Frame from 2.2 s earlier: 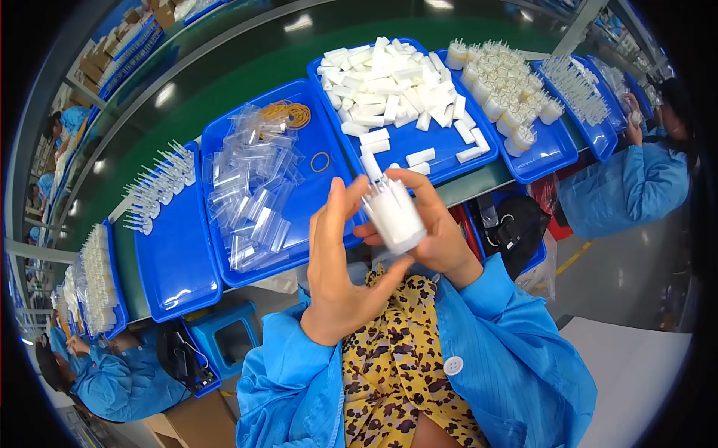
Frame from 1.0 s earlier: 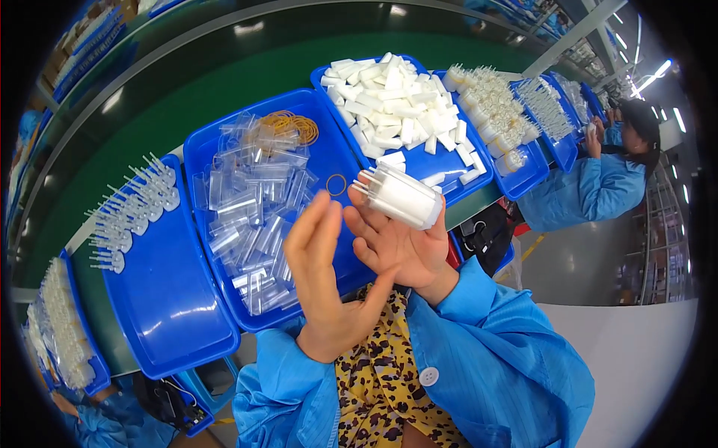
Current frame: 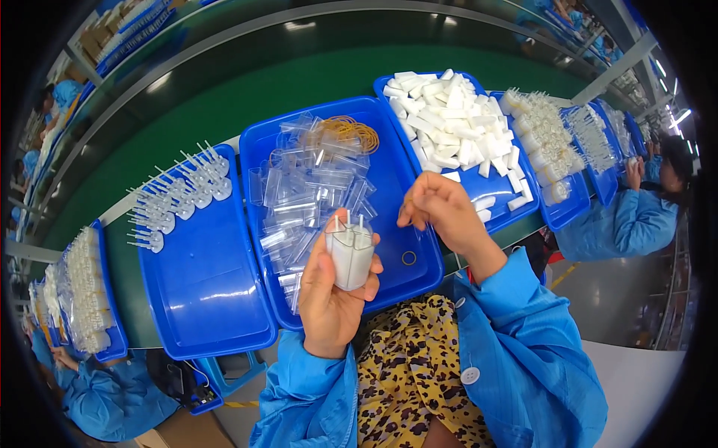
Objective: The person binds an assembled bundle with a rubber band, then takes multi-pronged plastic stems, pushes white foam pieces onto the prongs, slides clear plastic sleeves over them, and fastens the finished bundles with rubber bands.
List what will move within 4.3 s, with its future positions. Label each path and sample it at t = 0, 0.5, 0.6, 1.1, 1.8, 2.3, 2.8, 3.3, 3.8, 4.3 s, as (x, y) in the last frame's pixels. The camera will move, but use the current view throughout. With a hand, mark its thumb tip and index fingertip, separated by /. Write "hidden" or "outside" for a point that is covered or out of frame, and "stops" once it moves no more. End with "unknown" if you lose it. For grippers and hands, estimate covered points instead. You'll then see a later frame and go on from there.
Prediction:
assembled white foam bundle: (350, 255) (388, 252) (400, 248) (377, 240) (428, 240) (406, 246) (440, 251) (516, 206) (566, 186) (570, 182)
yellow rubber band: (425, 205) (470, 217) (467, 247) (430, 237) (439, 237) (386, 248) (423, 248) (516, 191) hidden hidden
left hand: (311, 251)/(335, 212) (354, 245)/(380, 216) (368, 246)/(389, 221) (334, 240)/(375, 213) (435, 259)/(420, 225) (369, 243)/(381, 209) (401, 225)/(438, 219) (428, 241)/(445, 233) (432, 247)/(434, 244) (291, 261)/(277, 246)
right hand: (415, 203)/(414, 206) (472, 224)/(473, 201) (450, 279)/(463, 212) (467, 261)/(464, 252) (443, 265)/(434, 206) (465, 274)/(448, 206) (430, 270)/(436, 226) (533, 189)/(502, 188) (560, 193)/(567, 185) (581, 198)/(586, 191)

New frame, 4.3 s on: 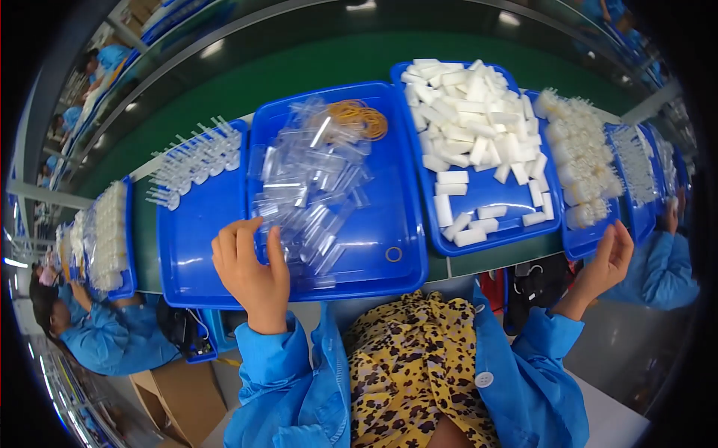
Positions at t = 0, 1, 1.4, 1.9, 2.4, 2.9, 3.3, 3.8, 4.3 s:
multi-pronged plastic stem: hidden (193, 174) (276, 231) (373, 245) (415, 245) (415, 240) (417, 239) (417, 238) (420, 244)
white foam piece: hidden (463, 194) (454, 190) (473, 200) (484, 235) (470, 238) (453, 238) (459, 238) (430, 252)
left hand: (275, 235)/(262, 220) (190, 187)/(194, 186) (260, 236)/(265, 229) (359, 256)/(375, 242) (403, 259)/(401, 252) (401, 255)/(406, 247) (411, 261)/(413, 249) (410, 270)/(413, 254) (417, 276)/(408, 244)
right hand: (609, 230)/(617, 222) (481, 192)/(482, 182) (460, 208)/(464, 193) (471, 216)/(468, 200) (499, 230)/(491, 214) (486, 234)/(489, 223) (466, 234)/(473, 222) (471, 237)/(479, 223) (452, 249)/(455, 238)

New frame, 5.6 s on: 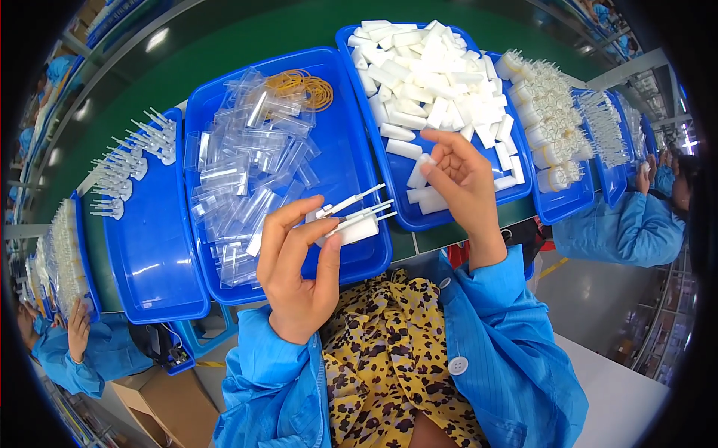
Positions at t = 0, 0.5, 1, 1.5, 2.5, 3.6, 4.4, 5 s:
multi-pronged plastic stem: (349, 212) (360, 211) (347, 214) (353, 212) (288, 231) (413, 203) (411, 211) (380, 220)
white foam piece: (358, 230) (375, 229) (366, 229) (346, 235) (301, 250) (417, 221) hidden hidden
white foam piece: (421, 171) (415, 199) (390, 204) (369, 209) hidden hidden hidden hidden
white foam piece: hidden hidden hidden hidden hidden (468, 193) (433, 201) (387, 226)
left hand: (336, 236)/(333, 223) (353, 232)/(355, 220) (348, 230)/(344, 222) (347, 238)/(343, 208) (270, 255)/(272, 240) (391, 216)/(392, 210) (411, 223)/(406, 204) (383, 248)/(372, 219)
right hand: (421, 167)/(423, 144) (433, 189)/(428, 177) (406, 206)/(409, 190) (396, 202)/(395, 189) (449, 124)/(450, 111) (488, 185)/(487, 176) (455, 201)/(462, 192) (449, 124)/(448, 100)

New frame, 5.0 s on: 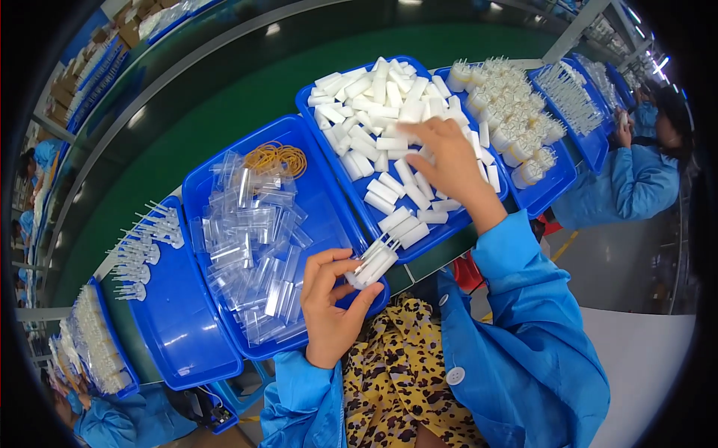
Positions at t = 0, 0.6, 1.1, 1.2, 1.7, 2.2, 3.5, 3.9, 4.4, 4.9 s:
multi-pronged plastic stem: (370, 263) (374, 260) (384, 246) (383, 246) (381, 245) (373, 247) (370, 260) (373, 256) (379, 249) (377, 250)
white foam piece: (377, 267) (386, 268) (397, 254) (396, 254) (394, 254) (388, 252) hidden hidden hidden hidden
white foam piece: hidden (431, 181) (433, 219) (428, 226) (425, 226) (403, 231) (383, 265) (385, 261) (391, 255) (387, 256)
white foam piece: hidden hidden hidden hidden hidden hidden (404, 147) (416, 144) (422, 219) (423, 221)
left hand: (379, 286)/(363, 265) (363, 273)/(363, 266) (376, 263)/(373, 257) (374, 262)/(372, 256) (373, 263)/(371, 257) (371, 260)/(370, 254) (363, 277)/(358, 264) (365, 272)/(359, 264) stops
right hand: (415, 156)/(408, 134) (442, 173)/(432, 165) (443, 195)/(439, 200) (436, 199)/(434, 203) (437, 198)/(443, 200) (416, 224)/(418, 218) (413, 153)/(413, 143) (417, 162)/(417, 147) (437, 200)/(425, 197) (438, 216)/(438, 209)

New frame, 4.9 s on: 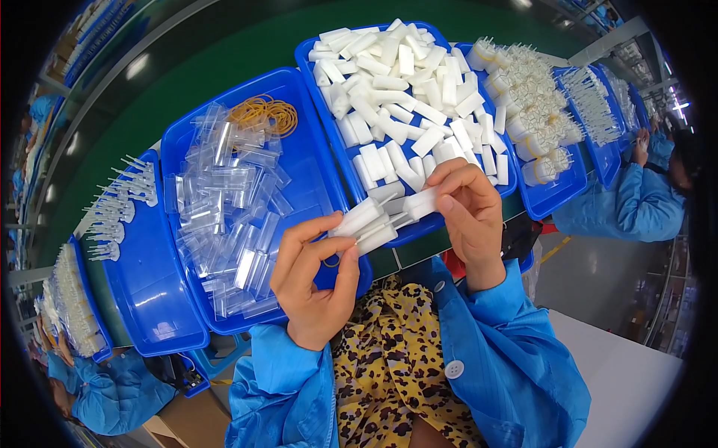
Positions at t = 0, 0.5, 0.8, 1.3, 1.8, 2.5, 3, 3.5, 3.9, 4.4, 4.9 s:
multi-pronged plastic stem: (365, 228) (366, 231) (362, 228) (381, 225) (392, 246) (327, 300) (249, 304) (280, 297) (322, 285) (348, 266) (351, 264)
white foam piece: (422, 203) (410, 218) (406, 207) (392, 218) hidden hidden hidden hidden hidden hidden hidden
clear plastic sleeve: hidden hidden hidden hidden hidden hidden hidden (255, 186) (389, 225) (428, 234) (421, 231)
left hand: (352, 249)/(348, 241) (357, 250)/(356, 243) (353, 245)/(353, 238) (378, 252)/(364, 229) (374, 277)/(364, 232) (302, 317)/(296, 270) (226, 320)/(223, 279) (298, 315)/(264, 278) (336, 298)/(315, 274) (360, 282)/(332, 256) (363, 281)/(343, 254)
right hand: (440, 201)/(441, 192) (423, 216)/(427, 201) (414, 210)/(421, 189) (407, 216)/(410, 202) (394, 257)/(381, 162) (272, 320)/(284, 300) (272, 201)/(249, 183) (277, 191)/(267, 177) (410, 211)/(378, 188) (458, 206)/(445, 210) (444, 218)/(425, 208)

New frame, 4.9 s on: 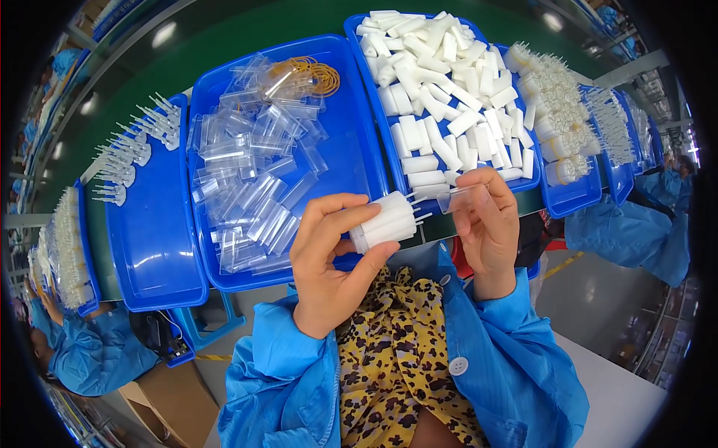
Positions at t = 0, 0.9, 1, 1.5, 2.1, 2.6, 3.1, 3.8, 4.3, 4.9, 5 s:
multi-pronged plastic stem: (384, 222) (389, 224) (387, 224) (381, 222) (383, 227) (381, 225) (379, 228) (400, 224) (409, 209) (417, 212) (417, 214)
clear plastic sleeve: (455, 199) (443, 213) (443, 212) (446, 215) (448, 219) (444, 230) (428, 228) (439, 198) (438, 177) (433, 186) (433, 187)
left hand: (392, 243)/(378, 209) (394, 248)/(385, 221) (393, 248)/(385, 223) (392, 247)/(382, 221) (396, 248)/(385, 229) (394, 244)/(384, 227) (393, 246)/(391, 225) (399, 254)/(394, 218) (407, 241)/(400, 200) (409, 241)/(398, 196) (410, 244)/(396, 196)
right hand: (480, 188)/(461, 178) (459, 200)/(444, 199) (460, 199)/(444, 197) (472, 201)/(449, 194) (471, 207)/(458, 201) (440, 231)/(442, 217) (439, 228)/(441, 213) (439, 199)/(455, 171) (396, 242)/(457, 153) (399, 240)/(450, 175) (399, 241)/(447, 181)

